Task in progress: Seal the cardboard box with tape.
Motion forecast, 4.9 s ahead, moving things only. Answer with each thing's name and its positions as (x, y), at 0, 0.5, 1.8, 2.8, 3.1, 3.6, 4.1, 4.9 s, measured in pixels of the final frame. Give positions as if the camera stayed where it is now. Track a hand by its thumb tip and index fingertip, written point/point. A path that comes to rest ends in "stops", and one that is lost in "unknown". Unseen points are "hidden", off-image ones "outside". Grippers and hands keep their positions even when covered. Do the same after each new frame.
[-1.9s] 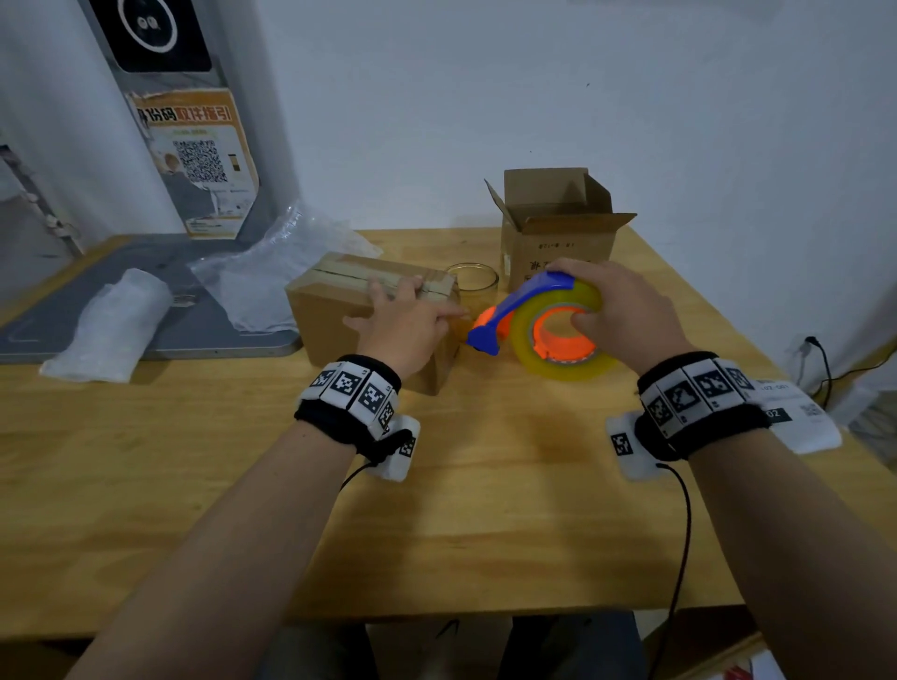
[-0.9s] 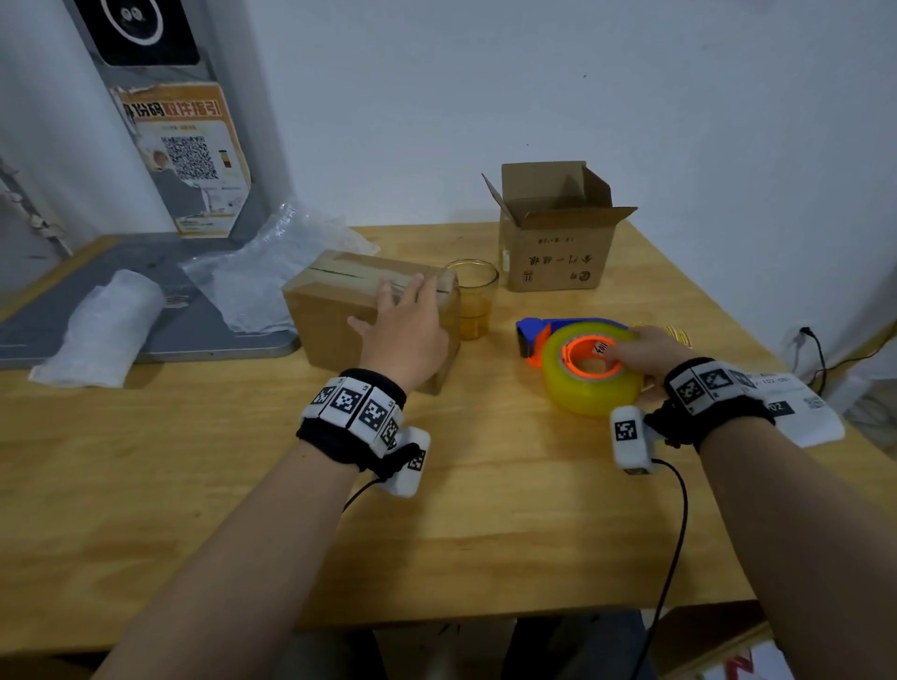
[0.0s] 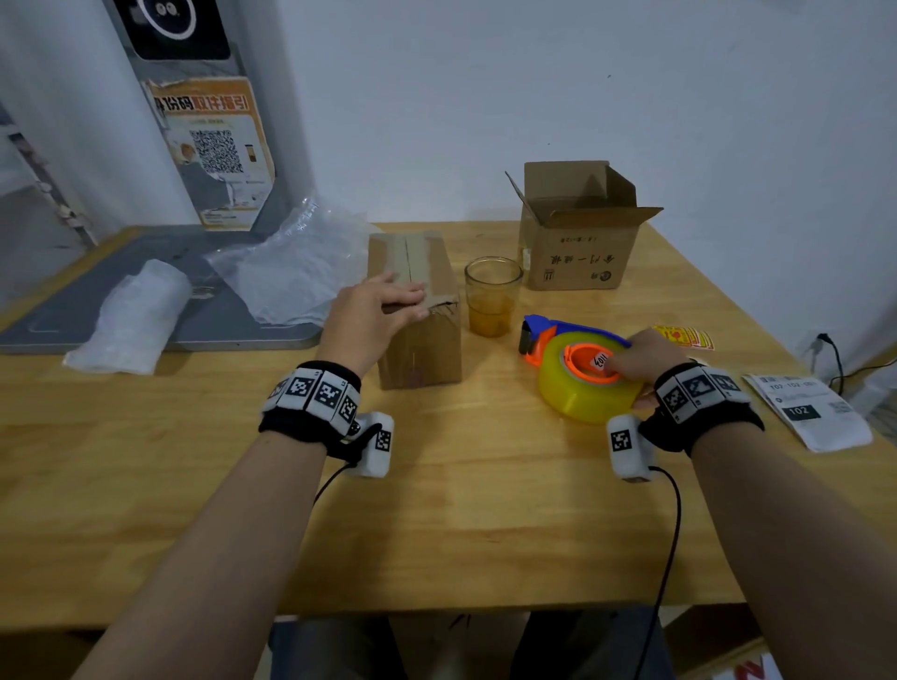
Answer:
closed cardboard box: (418, 311) (421, 307) (407, 282) stops
blue and orange tape dispenser with tape roll: (582, 369) (576, 367) (551, 299) (536, 274) (569, 278) (565, 276) (560, 271) (537, 280)
left hand: (427, 312)/(424, 288) (422, 342)/(417, 290) (468, 266)/(479, 286) (373, 260)/(376, 273) (329, 290)/(338, 306) (342, 304)/(354, 321) (346, 302)/(359, 316) (364, 292)/(365, 310)
right hand: (604, 369)/(619, 370) (593, 366)/(610, 370) (576, 294)/(591, 252) (565, 271)/(551, 210) (603, 278)/(589, 216) (606, 271)/(592, 220) (601, 264)/(593, 220) (574, 278)/(557, 234)

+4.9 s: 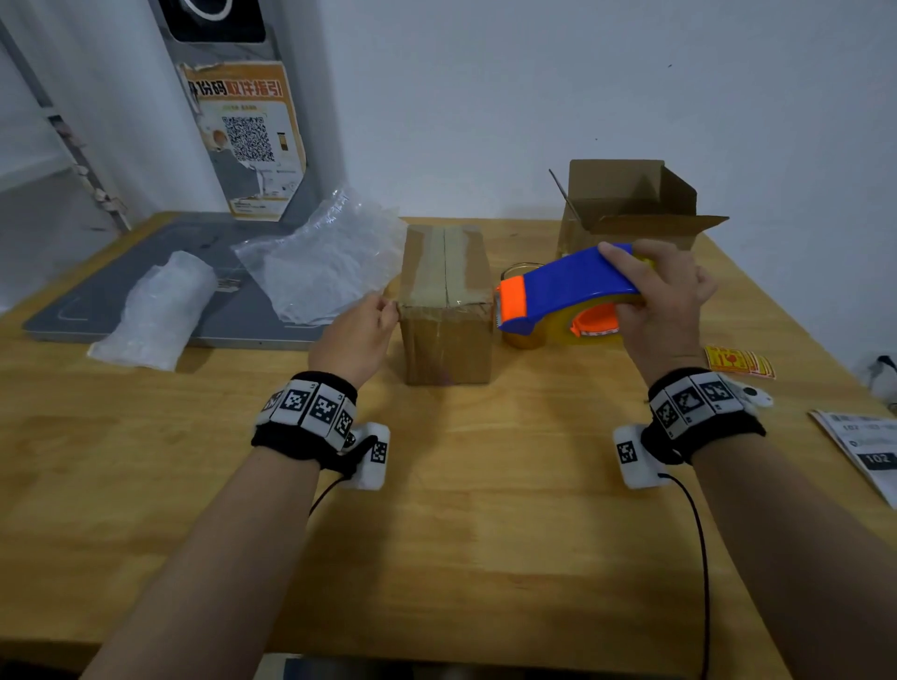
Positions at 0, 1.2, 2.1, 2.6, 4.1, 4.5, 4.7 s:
closed cardboard box: (446, 304) (451, 290) (436, 287) (451, 308) (450, 326) stops
blue and orange tape dispenser with tape roll: (583, 294) (566, 325) (569, 328) (629, 393) stops
left hand: (393, 298)/(393, 317) (459, 301)/(457, 294) (457, 315)/(488, 317) (434, 283)/(419, 244) (440, 302)/(431, 306) (413, 298)/(425, 317) (408, 315)/(422, 332)
right hand: (625, 294)/(610, 245) (586, 337)/(567, 276) (585, 295)/(524, 283) (638, 401)/(650, 394) (488, 302)/(513, 314) (523, 297)/(515, 314) (531, 299)/(521, 308)

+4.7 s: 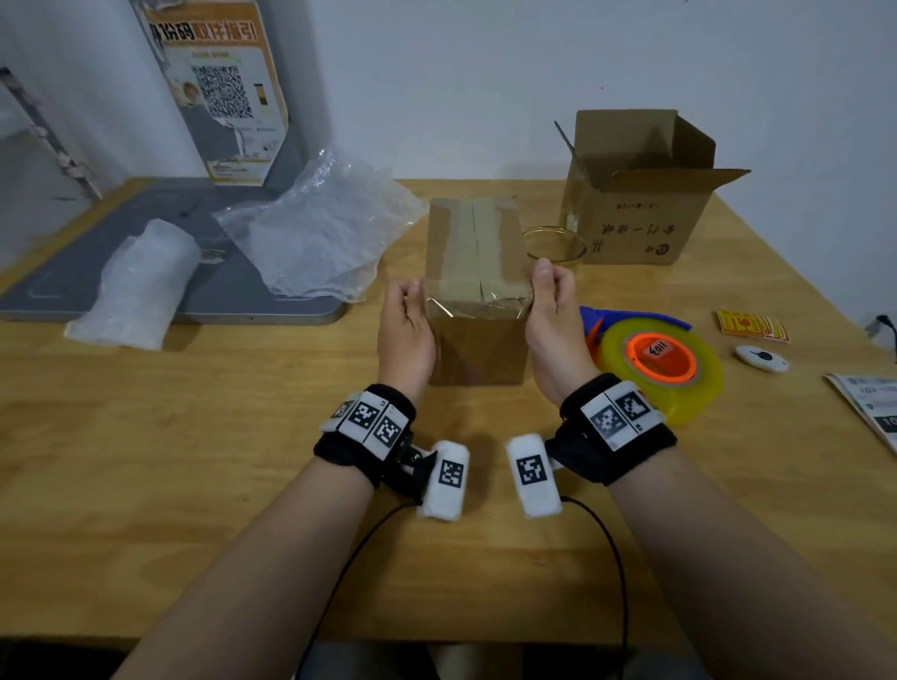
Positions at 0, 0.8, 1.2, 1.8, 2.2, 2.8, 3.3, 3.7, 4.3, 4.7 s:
closed cardboard box: (476, 292) (475, 292) (470, 290) (477, 284) (472, 304) (419, 311) (412, 322) (466, 305) (507, 295) (500, 293)
blue and orange tape dispenser with tape roll: (656, 362) (656, 362) (656, 362) (656, 362) (656, 362) (656, 362) (656, 362) (656, 362) (656, 362) (688, 370)
left hand: (410, 285)/(425, 303) (473, 299)/(451, 253) (443, 282)/(443, 245) (457, 263)/(445, 246) (438, 258)/(425, 262) (353, 250)/(319, 219) (390, 265)/(348, 282) (430, 265)/(414, 288) (461, 242)/(452, 217) (495, 252)/(458, 234)
right hand: (542, 264)/(530, 275) (477, 307)/(521, 248) (493, 313)/(517, 249) (513, 285)/(516, 263) (481, 262)/(491, 255) (487, 264)/(518, 244) (459, 276)/(488, 239) (483, 271)/(496, 242) (652, 306)/(657, 283) (671, 362)/(683, 340)

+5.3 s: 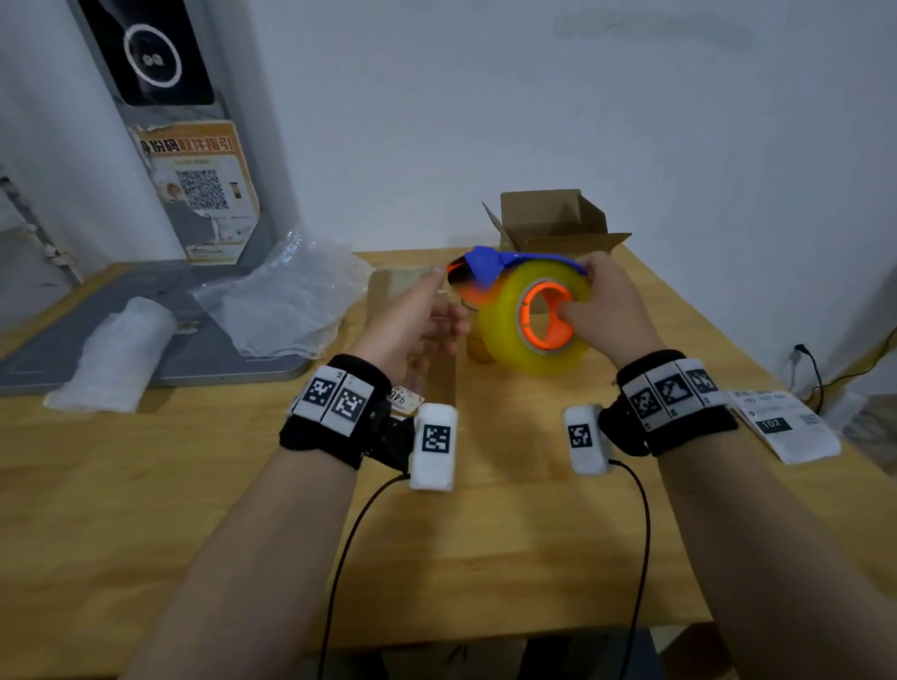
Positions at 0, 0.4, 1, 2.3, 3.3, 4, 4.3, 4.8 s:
closed cardboard box: (418, 329) (418, 329) (418, 329) (418, 329) (418, 329) (418, 329) (404, 314) (392, 321)
blue and orange tape dispenser with tape roll: (528, 308) (504, 294) (505, 282) (578, 310) (555, 319) (530, 327) (534, 327) (505, 332)
left hand: (442, 269)/(461, 316) (415, 277)/(418, 290) (387, 275)/(385, 292) (335, 337)/(339, 359) (339, 344)/(349, 365) (350, 309)/(335, 283) (464, 318)/(454, 310) (409, 318)/(416, 300)
right hand: (557, 300)/(567, 271) (539, 285)/(549, 237) (542, 281)/(548, 226) (625, 319)/(630, 268) (596, 320)/(606, 276) (570, 323)/(577, 283) (570, 321)/(578, 285) (529, 338)/(553, 280)

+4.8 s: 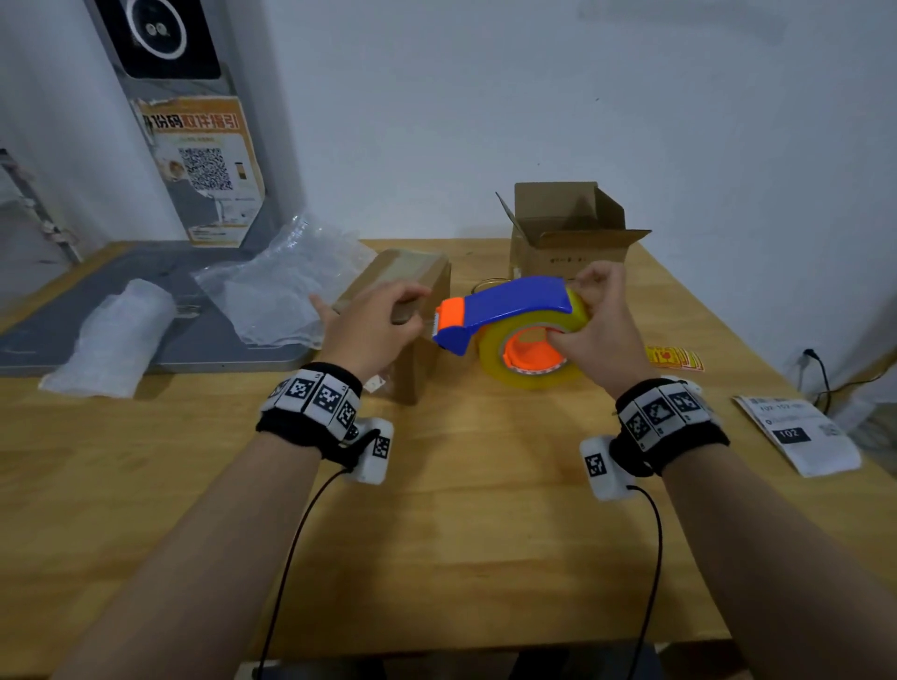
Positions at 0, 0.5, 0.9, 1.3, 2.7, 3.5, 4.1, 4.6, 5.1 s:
closed cardboard box: (404, 315) (404, 314) (398, 307) (403, 319) (429, 325) (429, 322) (421, 319) (422, 319) (446, 314)
blue and orange tape dispenser with tape roll: (521, 331) (517, 330) (528, 358) (556, 388) (595, 378) stops
left hand: (419, 312)/(427, 293) (423, 313)/(436, 317) (428, 322)/(447, 328) (383, 290)/(349, 262) (417, 310)/(397, 305) (378, 318)/(393, 320) (426, 329)/(421, 301) (396, 318)/(404, 298) (429, 254)/(452, 250)
right hand: (544, 336)/(572, 277) (544, 316)/(497, 275) (539, 331)/(486, 313) (565, 391)/(564, 373) (436, 307)/(469, 309) (486, 294)/(474, 298) (426, 333)/(432, 296) (453, 338)/(451, 303) (523, 322)/(514, 310)

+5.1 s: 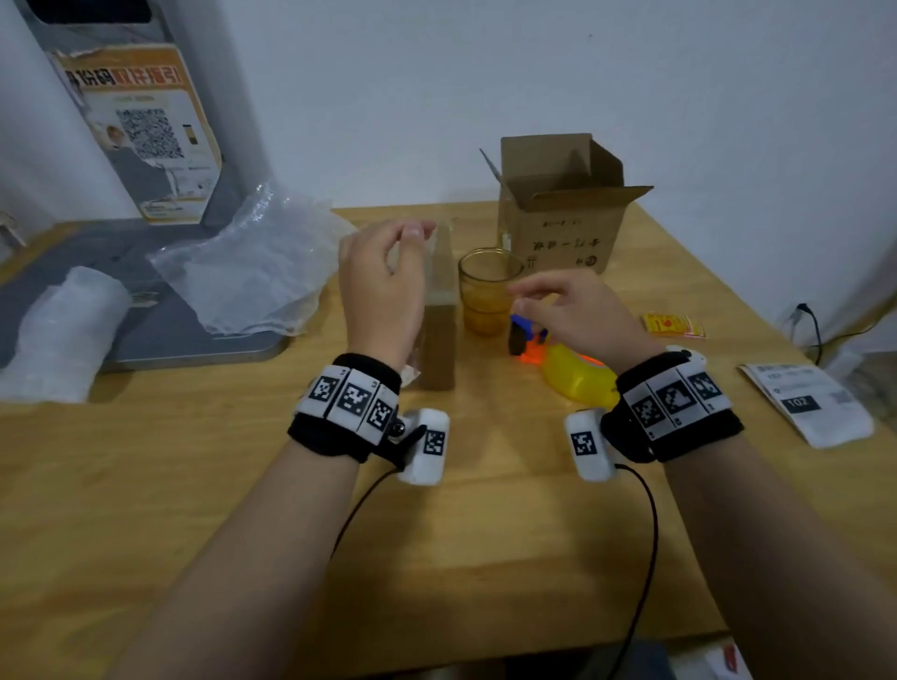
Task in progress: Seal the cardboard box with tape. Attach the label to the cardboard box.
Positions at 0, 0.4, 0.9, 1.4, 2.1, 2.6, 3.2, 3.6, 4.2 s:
white shipping label: (809, 402) (809, 402) (672, 414) (669, 411) (533, 313) (439, 299) (460, 295) (466, 294) (483, 284)
left hand: (404, 226)/(431, 220) (569, 250)/(600, 256) (612, 269)/(641, 278) (610, 273)/(640, 285) (515, 267)/(517, 252) (421, 228)/(444, 220) (420, 233)/(438, 227) (422, 242)/(441, 236) (439, 241)/(448, 247)
right hand: (515, 299)/(505, 286) (661, 343)/(723, 351) (651, 367)/(674, 382) (670, 420)/(715, 356) (545, 273)/(549, 263) (443, 234)/(442, 238) (443, 244)/(436, 248) (444, 250)/(435, 258) (472, 243)/(461, 257)

